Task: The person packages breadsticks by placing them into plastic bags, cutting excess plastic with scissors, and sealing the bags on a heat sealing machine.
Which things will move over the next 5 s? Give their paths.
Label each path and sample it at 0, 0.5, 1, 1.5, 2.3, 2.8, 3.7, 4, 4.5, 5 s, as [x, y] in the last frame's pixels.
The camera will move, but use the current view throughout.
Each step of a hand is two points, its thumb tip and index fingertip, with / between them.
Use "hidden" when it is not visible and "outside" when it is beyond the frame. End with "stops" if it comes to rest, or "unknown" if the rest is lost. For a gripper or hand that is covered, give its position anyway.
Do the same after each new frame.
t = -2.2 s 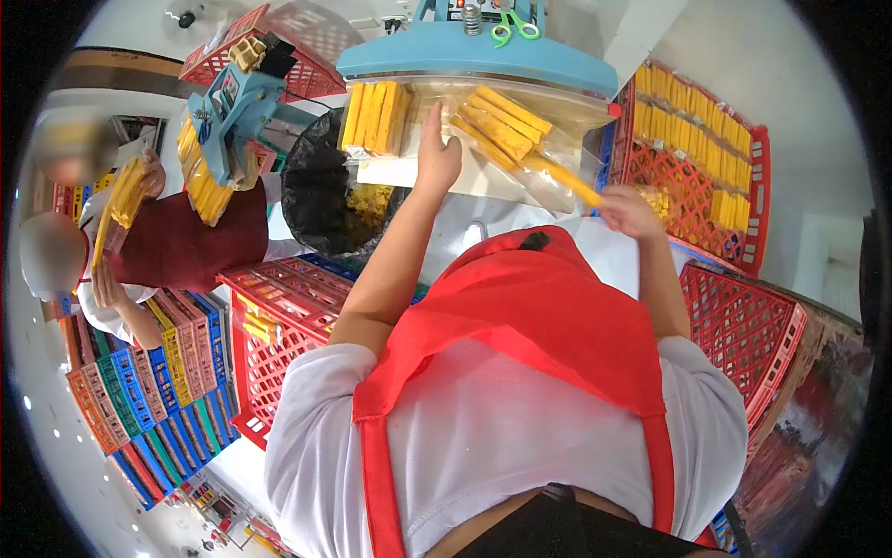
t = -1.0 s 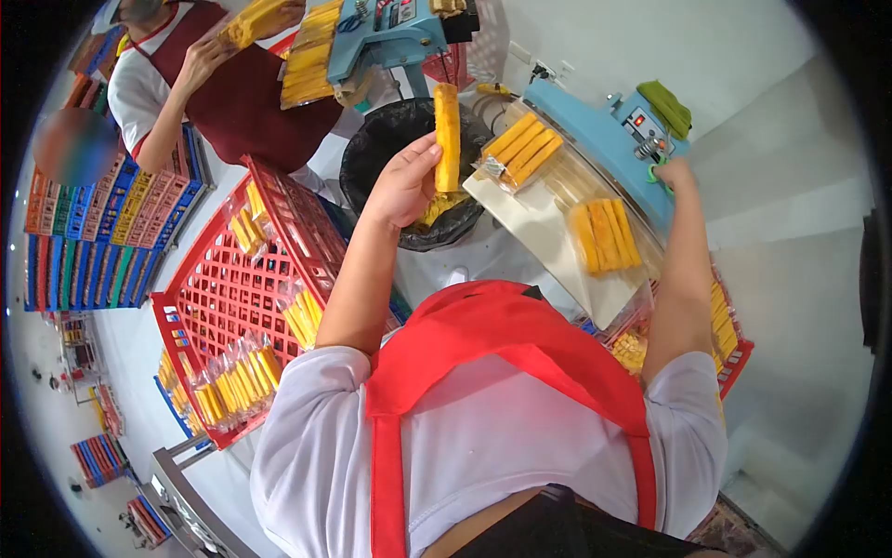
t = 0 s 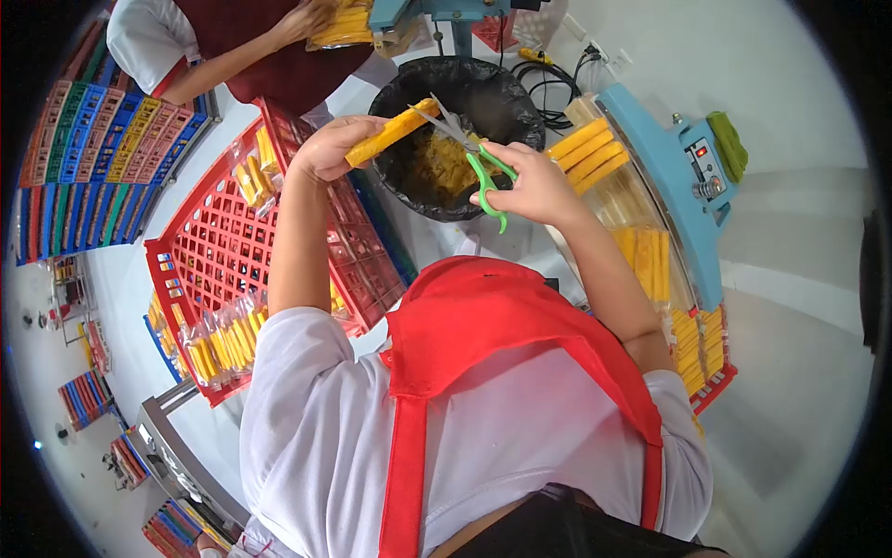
green-handled scissors: [474, 156] [465, 166] [463, 153] [446, 153] [439, 145] [461, 133] [604, 152] [732, 210] [715, 201] [715, 207]
single yellow breadstick: [392, 133] [383, 143] [393, 134] [408, 134] [408, 137] [409, 129] [473, 136] [457, 143] [527, 164] [701, 236]
left hand: [379, 122]/[395, 128] [372, 130]/[386, 140] [389, 123]/[399, 131] [405, 127]/[414, 133] [403, 130]/[413, 135] [394, 123]/[410, 128] [465, 133]/[475, 128] [447, 141]/[456, 135] [522, 165]/[529, 157] [699, 242]/[695, 233]
right hand: [485, 200]/[493, 145] [469, 197]/[461, 170] [463, 185]/[475, 154] [445, 180]/[458, 156] [435, 167]/[441, 163] [451, 158]/[455, 153] [596, 177]/[609, 150] [723, 217]/[737, 208] [710, 210]/[717, 207] [697, 280]/[714, 262]

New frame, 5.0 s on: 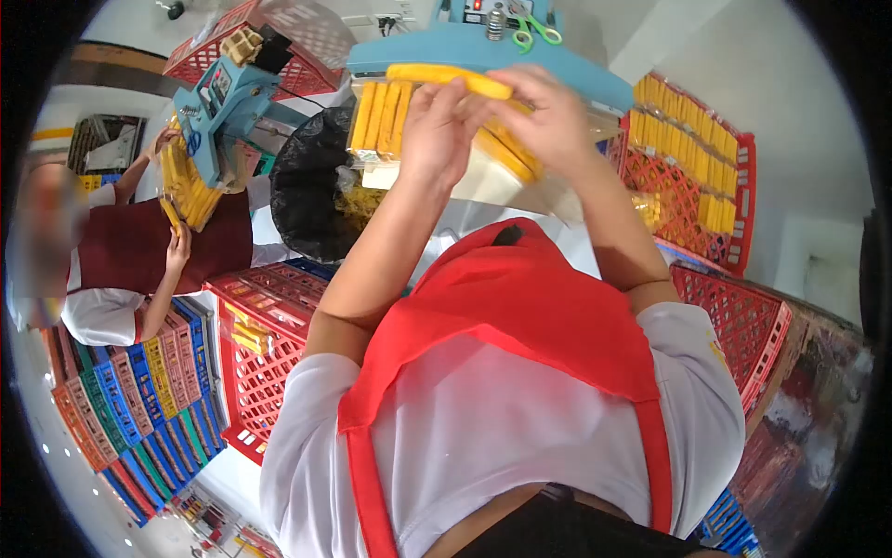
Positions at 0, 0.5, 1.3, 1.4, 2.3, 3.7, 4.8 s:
single yellow breadstick: [449, 77] [638, 232] hidden hidden hidden hidden hidden
clear bag of breadsticks: [507, 145] [507, 145] [529, 147] [530, 147] [538, 153] [583, 32] [532, 13]
left hand: [458, 81]/[456, 78] [456, 98]/[455, 93] [504, 160]/[482, 102] [504, 161]/[485, 102] [502, 166]/[501, 117] [599, 57]/outside [466, 16]/outside
right hand: [491, 109]/[490, 76] [666, 243]/[659, 239] [566, 181]/[561, 177] [568, 180]/[562, 176] [581, 187]/[576, 175] [638, 55]/[597, 29] [640, 50]/[577, 23]

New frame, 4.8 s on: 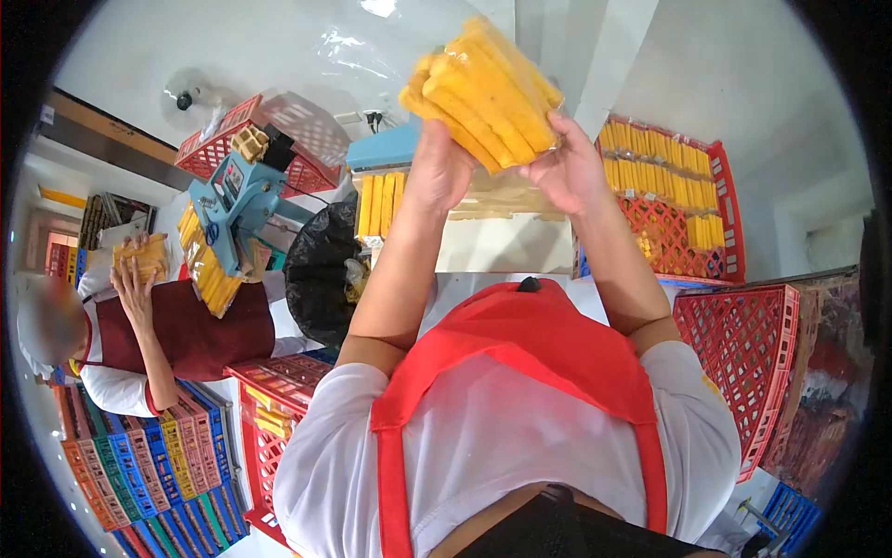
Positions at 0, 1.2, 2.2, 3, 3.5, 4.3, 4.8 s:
clear bag of breadsticks: [482, 98] [489, 153] [491, 165] [504, 208] [501, 234] [502, 215] [502, 239]
left hand: [429, 114]/[462, 78] [436, 150]/[500, 149] [431, 158]/[491, 152] [479, 210]/[482, 201] [476, 187]/[484, 185] [475, 193]/[473, 188] [472, 199]/[479, 201]
right hand: [566, 103]/[517, 97] [480, 95]/[453, 105] [504, 94]/[463, 104] [533, 207]/[525, 197] [522, 200]/[518, 200] [532, 193]/[536, 173] [520, 183]/[523, 172]

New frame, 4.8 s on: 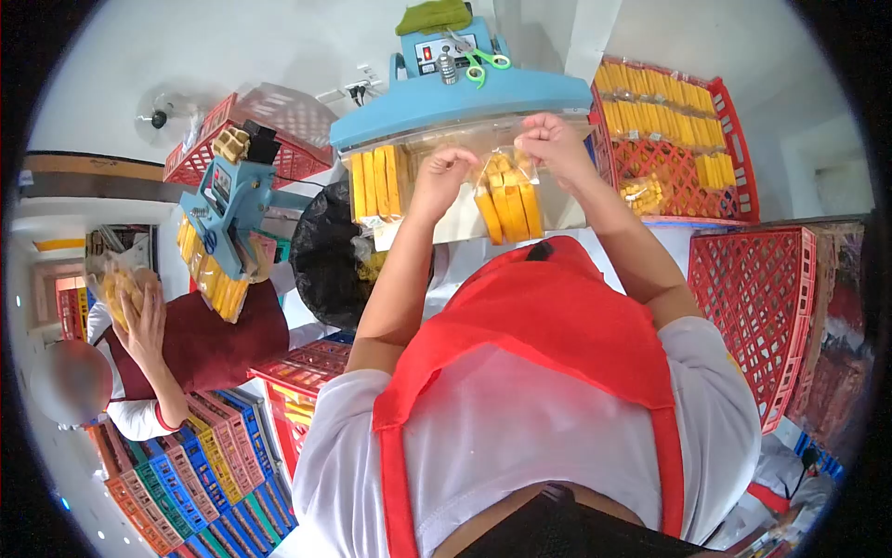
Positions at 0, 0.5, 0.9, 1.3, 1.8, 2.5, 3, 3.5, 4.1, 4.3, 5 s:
clear bag of breadsticks: [507, 199] [504, 189] [513, 209] [487, 176] [454, 176] [433, 174] stops
clear bag of breadsticks: [647, 194] [647, 194] [647, 194] [647, 194] [647, 194] [647, 194] [652, 185] [675, 175] [695, 112] [653, 104] [609, 133]
left hand: [469, 162]/[477, 163] [483, 135]/[489, 118] [487, 154]/[490, 153] [461, 126]/[463, 129] [445, 207]/[431, 168] [426, 196]/[418, 166] [489, 183]/[488, 190] [504, 169]/[507, 165] [680, 134]/[641, 34] [649, 119]/[601, 42] [611, 177]/[546, 56]
right hand: [518, 139]/[520, 126] [510, 137]/[505, 135] [521, 152]/[521, 156] [499, 130]/[497, 131] [457, 145]/[467, 134] [607, 170]/[607, 170] [663, 199]/[661, 193] [688, 166]/[690, 167] [764, 61]/[760, 54] [731, 25]/[712, 1] [642, 78]/[589, 66]

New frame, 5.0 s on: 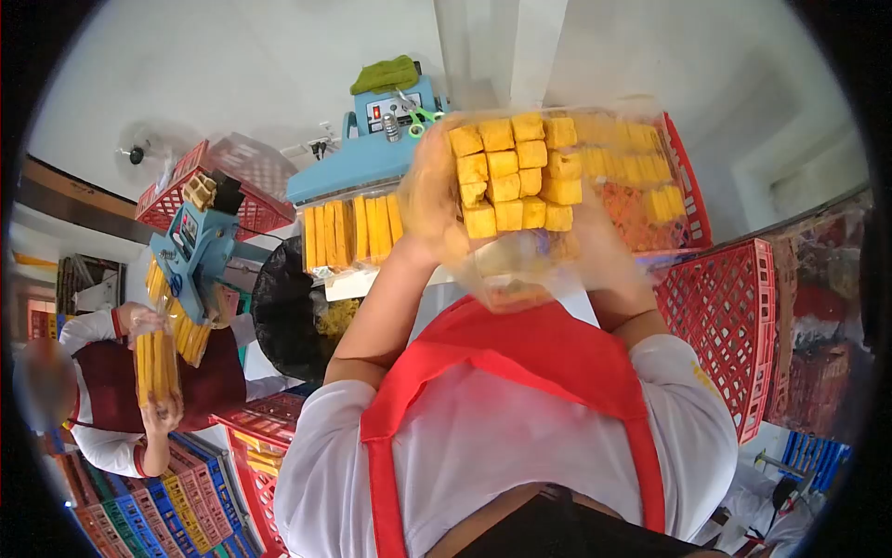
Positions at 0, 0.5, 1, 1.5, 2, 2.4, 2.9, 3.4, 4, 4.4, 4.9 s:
clear bag of breadsticks: [516, 174] [480, 125] [481, 126] [504, 203] [494, 200] [535, 220] [507, 199] [514, 195] [487, 192] [480, 199] [488, 235]
left hand: [517, 214]/[445, 112] [455, 157]/[392, 104] [449, 131]/[441, 89] [500, 240]/[499, 178] [491, 239]/[482, 183] [493, 205]/[519, 187] [462, 187]/[496, 183] [462, 178]/[512, 176] [458, 188]/[455, 142] [462, 211]/[465, 172] [466, 183]/[476, 185]
right hand: [543, 118]/[493, 115] [551, 131]/[515, 115] [542, 129]/[496, 127] [538, 219]/[504, 154] [539, 229]/[501, 147] [516, 152]/[467, 144] [503, 133]/[484, 147] [510, 129]/[488, 143] [521, 192]/[498, 148] [506, 206]/[497, 167] [499, 199]/[496, 196]

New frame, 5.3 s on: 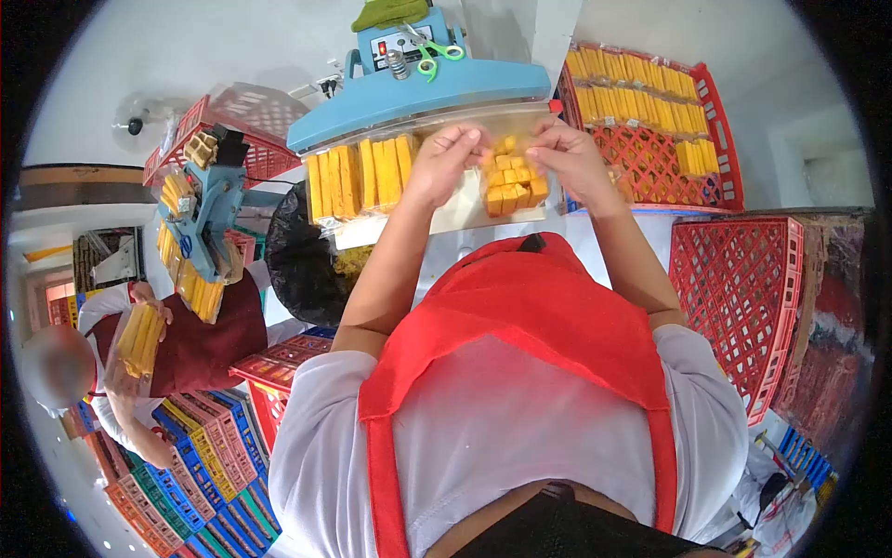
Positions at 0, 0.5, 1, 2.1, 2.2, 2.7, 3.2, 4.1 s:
clear bag of breadsticks: [513, 179] [519, 185] [513, 179] [509, 189] [508, 187] [510, 187] [507, 185] [507, 153]
left hand: [474, 132]/[487, 136] [469, 142]/[485, 146] [499, 139]/[489, 105] [479, 136]/[470, 119] [477, 136]/[464, 122] [486, 141]/[494, 131] [495, 137]/[500, 122] [480, 114]/[484, 113]
right hand: [530, 153]/[530, 149] [532, 162]/[529, 160] [549, 130]/[545, 111] [524, 129]/[529, 111] [522, 128]/[528, 110] [521, 122]/[520, 107] [516, 134]/[508, 136] [525, 109]/[520, 107]

